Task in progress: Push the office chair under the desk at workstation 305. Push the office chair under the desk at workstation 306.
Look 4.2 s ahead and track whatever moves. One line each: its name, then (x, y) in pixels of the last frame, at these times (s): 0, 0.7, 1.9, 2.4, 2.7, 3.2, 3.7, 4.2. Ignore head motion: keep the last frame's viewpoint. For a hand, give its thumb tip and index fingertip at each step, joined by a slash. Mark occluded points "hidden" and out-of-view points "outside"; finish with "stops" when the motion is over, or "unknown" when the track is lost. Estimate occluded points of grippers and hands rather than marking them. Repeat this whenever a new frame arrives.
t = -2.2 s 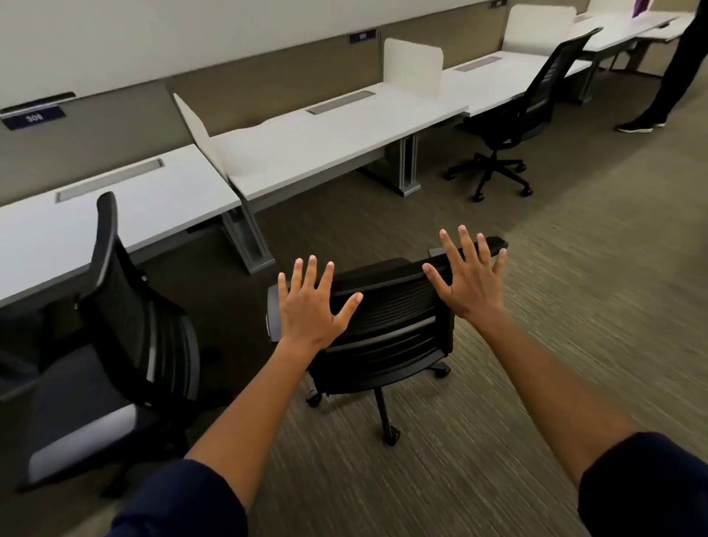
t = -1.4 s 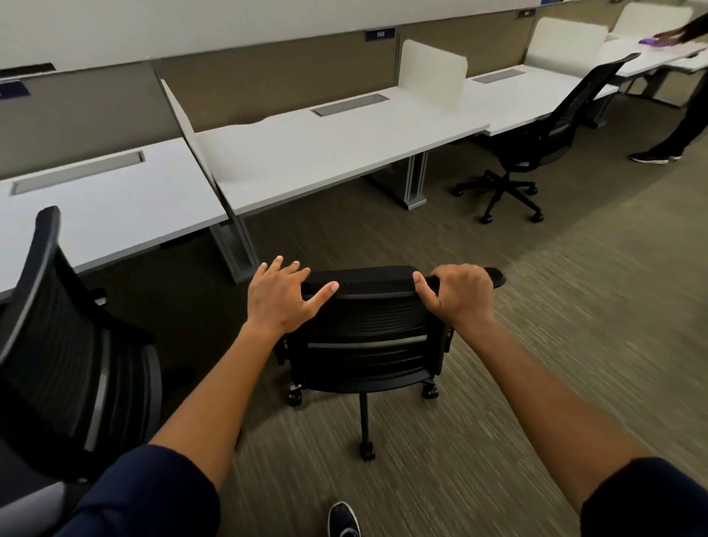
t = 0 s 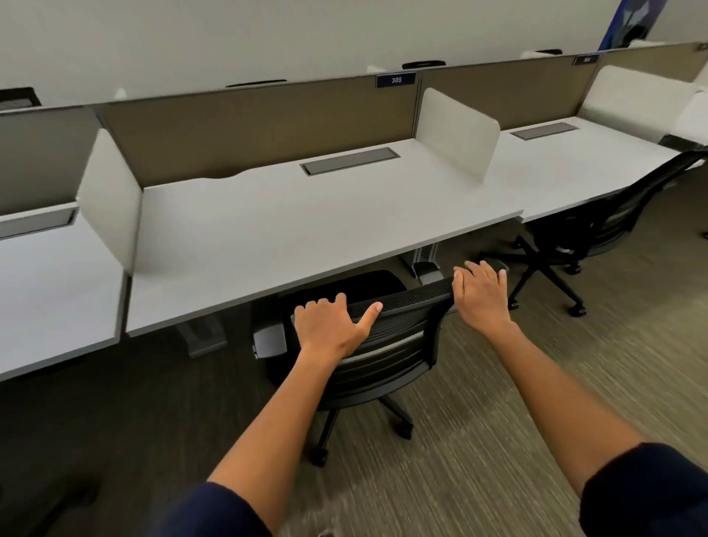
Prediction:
black mesh-back office chair: (371, 349) (405, 273) (384, 291) stops
black mesh-back office chair: (44, 512) (44, 512) (44, 512) (44, 512) (44, 512) (44, 512) outside outside
left hand: (380, 305)/(340, 301) (462, 247)/(443, 221) (413, 321)/(382, 289) (263, 531)/(190, 509) outside outside outside outside
right hand: (460, 275)/(458, 272) (463, 218)/(461, 214) (454, 257)/(460, 227) (291, 450)/(284, 389) outside outside outside outside

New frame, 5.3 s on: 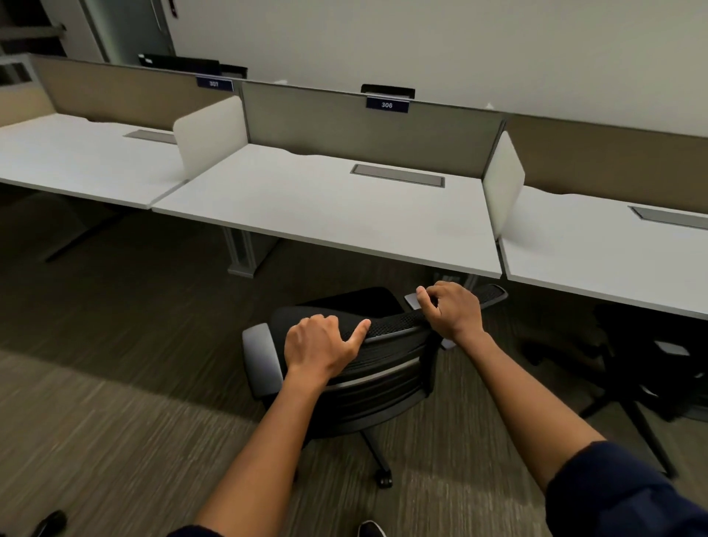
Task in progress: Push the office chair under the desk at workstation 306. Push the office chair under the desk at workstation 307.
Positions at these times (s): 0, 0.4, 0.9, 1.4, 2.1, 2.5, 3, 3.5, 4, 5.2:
black mesh-back office chair: (354, 360) (367, 334) (375, 310) (380, 299) (376, 302) (376, 302) (376, 302) hidden hidden hidden
black mesh-back office chair: (46, 525) (46, 525) (46, 525) (46, 525) (46, 525) (46, 525) (46, 525) (46, 525) outside outside
left hand: (367, 323)/(330, 344) (391, 282)/(360, 303) (384, 246)/(360, 268) (385, 231)/(362, 249) (350, 274)/(325, 250) (225, 376)/(180, 346) outside unknown
right hand: (418, 288)/(431, 311) (431, 252)/(440, 272) (431, 225)/(438, 246) (436, 215)/(438, 233) (387, 250)/(392, 231) (268, 336)/(270, 295) outside outside outside outside

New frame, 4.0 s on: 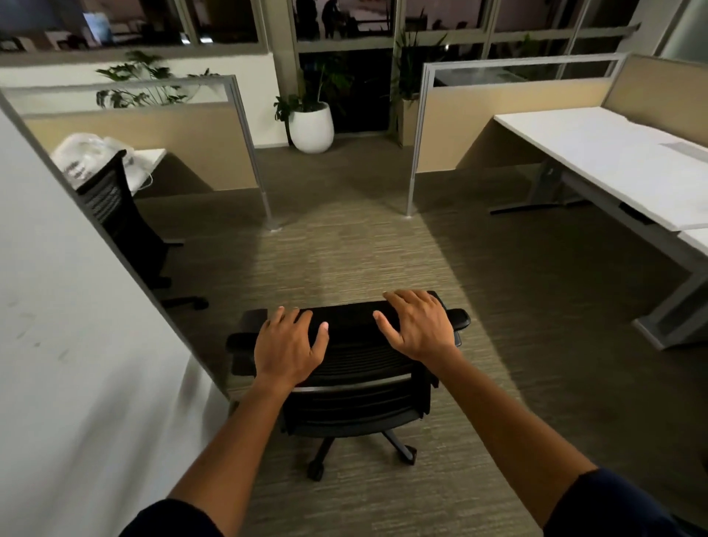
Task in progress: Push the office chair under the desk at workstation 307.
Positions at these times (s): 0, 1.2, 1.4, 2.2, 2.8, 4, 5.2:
black mesh-back office chair: (352, 371) (350, 277) (355, 265) (407, 235) (456, 228) (538, 203) (547, 197)
left hand: (322, 323)/(306, 319) (333, 210)/(316, 227) (349, 197)/(333, 213) (421, 170)/(406, 183) (464, 157)/(448, 167) (553, 133)/(538, 142) (557, 121)/(551, 129)
right hand: (377, 311)/(390, 296) (374, 205)/(388, 223) (388, 192)/(402, 207) (458, 167)/(465, 182) (504, 156)/(506, 174) (593, 132)/(595, 145) (594, 128)/(604, 136)

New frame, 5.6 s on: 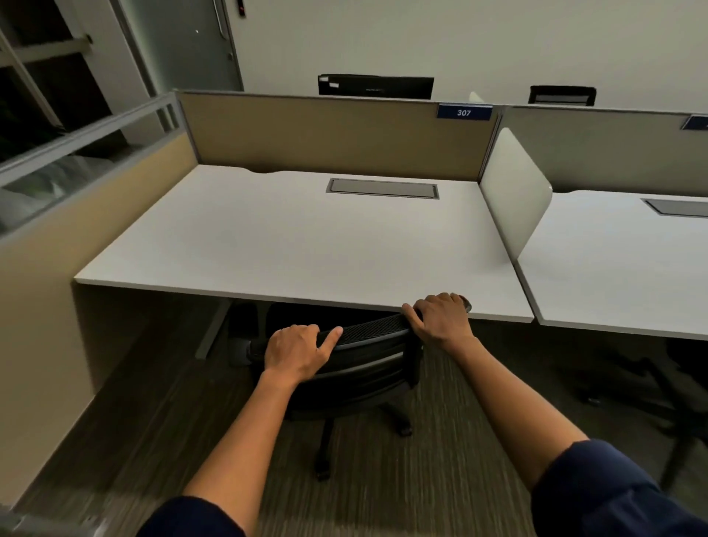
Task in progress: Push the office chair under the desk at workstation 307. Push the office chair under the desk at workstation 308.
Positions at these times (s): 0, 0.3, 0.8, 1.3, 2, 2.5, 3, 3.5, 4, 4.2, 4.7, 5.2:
black mesh-back office chair: (348, 363) (340, 371) (309, 402) (286, 410) (287, 378) (293, 348) (299, 329) stops
left hand: (338, 329)/(311, 349) (317, 340)/(294, 357) (254, 378)/(237, 392) (200, 375)/(188, 390) (224, 334)/(202, 344) (242, 299)/(224, 307) (254, 272)/(234, 286) (246, 269)/(234, 268) (263, 317)/(244, 280) (274, 346)/(257, 307) (302, 467)/(287, 402) outside/(430, 535)
right hand: (405, 306)/(421, 318) (387, 325)/(418, 347) (340, 373)/(369, 394) (291, 384)/(322, 406) (300, 335)/(326, 357) (309, 295)/(330, 317) (318, 275)/(333, 296) (313, 276)/(326, 292) (311, 309)/(331, 281) (318, 334)/(341, 299) (345, 463)/(382, 403) outside

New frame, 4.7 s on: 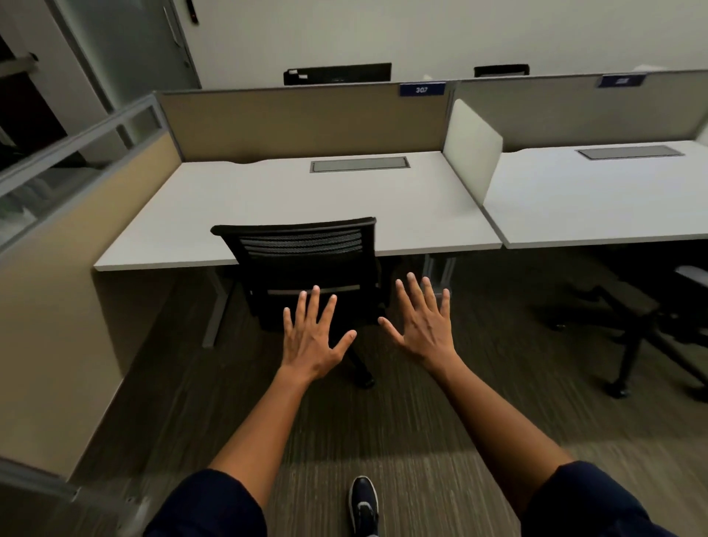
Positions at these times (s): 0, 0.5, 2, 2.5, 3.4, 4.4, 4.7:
black mesh-back office chair: (664, 293) (664, 293) (664, 293) (664, 293) outside outside outside
left hand: (351, 332)/(330, 294) (475, 398)/(450, 341) outside outside outside outside outside
right hand: (382, 319)/(401, 280) (510, 384)/(537, 337) outside outside outside outside outside

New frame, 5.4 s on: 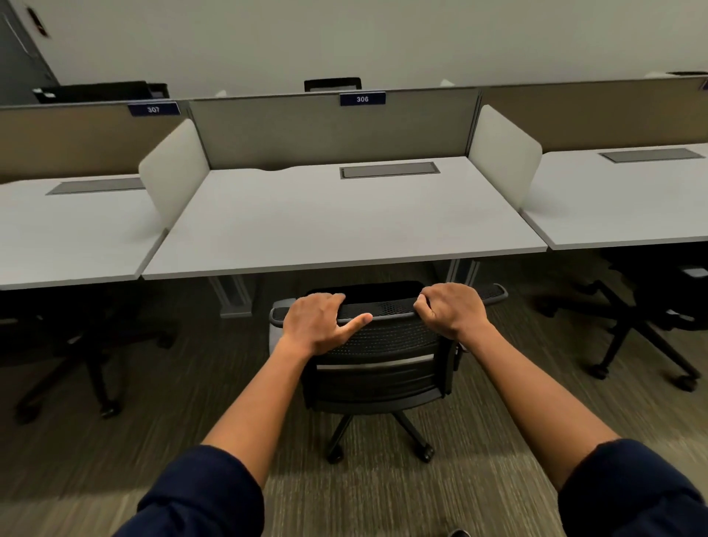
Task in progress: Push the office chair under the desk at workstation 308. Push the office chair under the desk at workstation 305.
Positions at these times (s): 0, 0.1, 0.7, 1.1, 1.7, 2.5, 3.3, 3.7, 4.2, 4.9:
black mesh-back office chair: (374, 354) (374, 352) (366, 330) (362, 310) (355, 295) (353, 295) (338, 284) stops
left hand: (367, 312)/(339, 302) (367, 305)/(339, 277) (358, 261)/(332, 234) (355, 232)/(332, 213) (333, 213)/(317, 198) (332, 217)/(310, 202) (380, 290)/(354, 256) (441, 374)/(407, 329) (613, 419)/(567, 358) outside
right hand: (419, 292)/(433, 309) (418, 288)/(424, 293) (398, 254)/(404, 232) (388, 231)/(392, 205) (365, 213)/(373, 195) (370, 212)/(378, 193) (392, 276)/(400, 241) (452, 358)/(461, 314) (638, 412)/(651, 363) outside

